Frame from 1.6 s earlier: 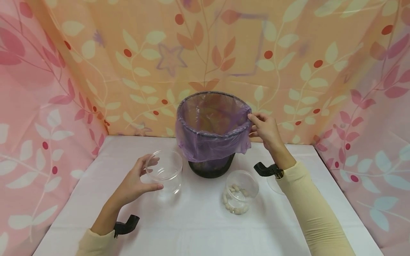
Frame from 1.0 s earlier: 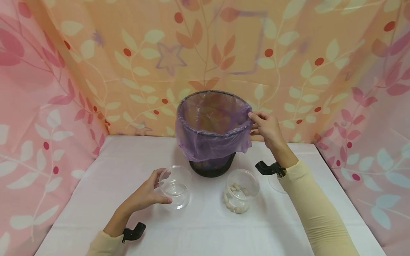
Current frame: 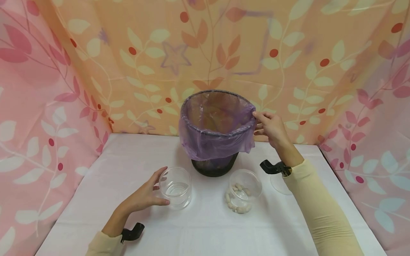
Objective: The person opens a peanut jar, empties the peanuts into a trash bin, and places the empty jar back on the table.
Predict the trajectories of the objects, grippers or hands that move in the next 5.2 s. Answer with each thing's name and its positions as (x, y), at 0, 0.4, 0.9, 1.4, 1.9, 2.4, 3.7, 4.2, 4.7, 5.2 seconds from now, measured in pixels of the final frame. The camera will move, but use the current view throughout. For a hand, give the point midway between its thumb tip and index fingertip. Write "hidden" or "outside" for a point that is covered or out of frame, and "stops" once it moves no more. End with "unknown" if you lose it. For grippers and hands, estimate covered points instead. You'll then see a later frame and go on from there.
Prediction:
clear plastic peanut jar: (243, 191) (243, 191) (243, 191) (243, 191) (243, 191) (243, 192) (233, 191) stops
clear round jar lid: (245, 183) (245, 183) (245, 183) (245, 183) (245, 185) (246, 185) (234, 183) (231, 183) (230, 182) (233, 184)
left hand: (167, 185) (167, 176) (184, 169) (233, 192) (235, 188) (240, 189) (229, 190) (227, 190) (226, 190) (231, 192)
right hand: (253, 115) (255, 120) (262, 149) (261, 175) (254, 190) (248, 190) (240, 188) (235, 190) (238, 184) (230, 183)

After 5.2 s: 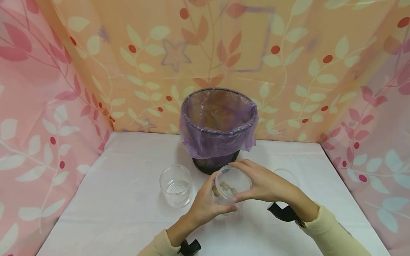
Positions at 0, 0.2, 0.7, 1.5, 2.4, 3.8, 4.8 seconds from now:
right hand: (230, 182) (227, 184) (227, 186) (226, 193) (229, 194) (221, 184) (224, 183)

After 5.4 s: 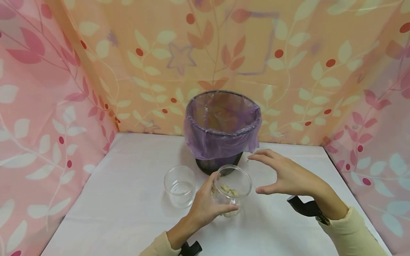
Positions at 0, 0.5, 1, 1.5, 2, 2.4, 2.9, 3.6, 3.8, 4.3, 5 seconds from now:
clear round jar lid: (263, 173) (278, 174) (275, 176) (266, 176) (264, 182) (263, 187) (264, 191) stops
right hand: (251, 175) (266, 173) (265, 176) (258, 177) (254, 184) (253, 188) (253, 192) (259, 174) (266, 161) (271, 131) (258, 117)

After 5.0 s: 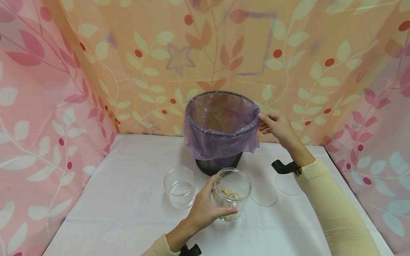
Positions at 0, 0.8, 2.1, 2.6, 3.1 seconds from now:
clear plastic peanut jar: (232, 193) (234, 195) (185, 115) (163, 85) (160, 93)
left hand: (229, 192) (231, 194) (179, 108) (161, 84) (157, 86)

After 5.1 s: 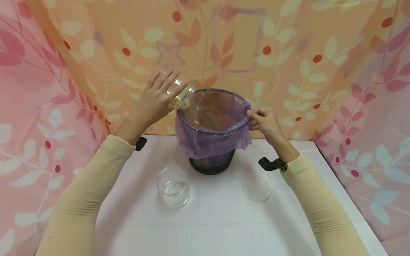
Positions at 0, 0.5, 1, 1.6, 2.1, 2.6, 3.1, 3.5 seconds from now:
clear plastic peanut jar: (176, 90) (176, 90) (179, 90) (182, 91) (177, 81) (187, 87) (183, 85) (180, 83)
left hand: (178, 93) (177, 94) (181, 89) (182, 90) (180, 86) (186, 87) unknown

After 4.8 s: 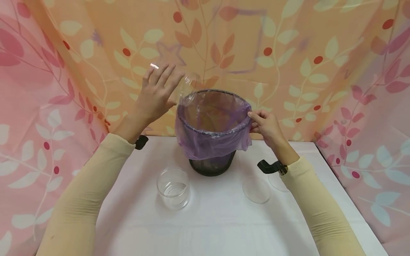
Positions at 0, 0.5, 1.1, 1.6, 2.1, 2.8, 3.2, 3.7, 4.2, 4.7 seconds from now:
clear plastic peanut jar: (176, 84) (172, 84) (163, 95) (172, 121) (198, 153) (230, 195) (226, 193) (219, 191) stops
left hand: (177, 88) (170, 84) (157, 92) (164, 121) (191, 156) (224, 195) (221, 195) (213, 194) (214, 191) (211, 193)

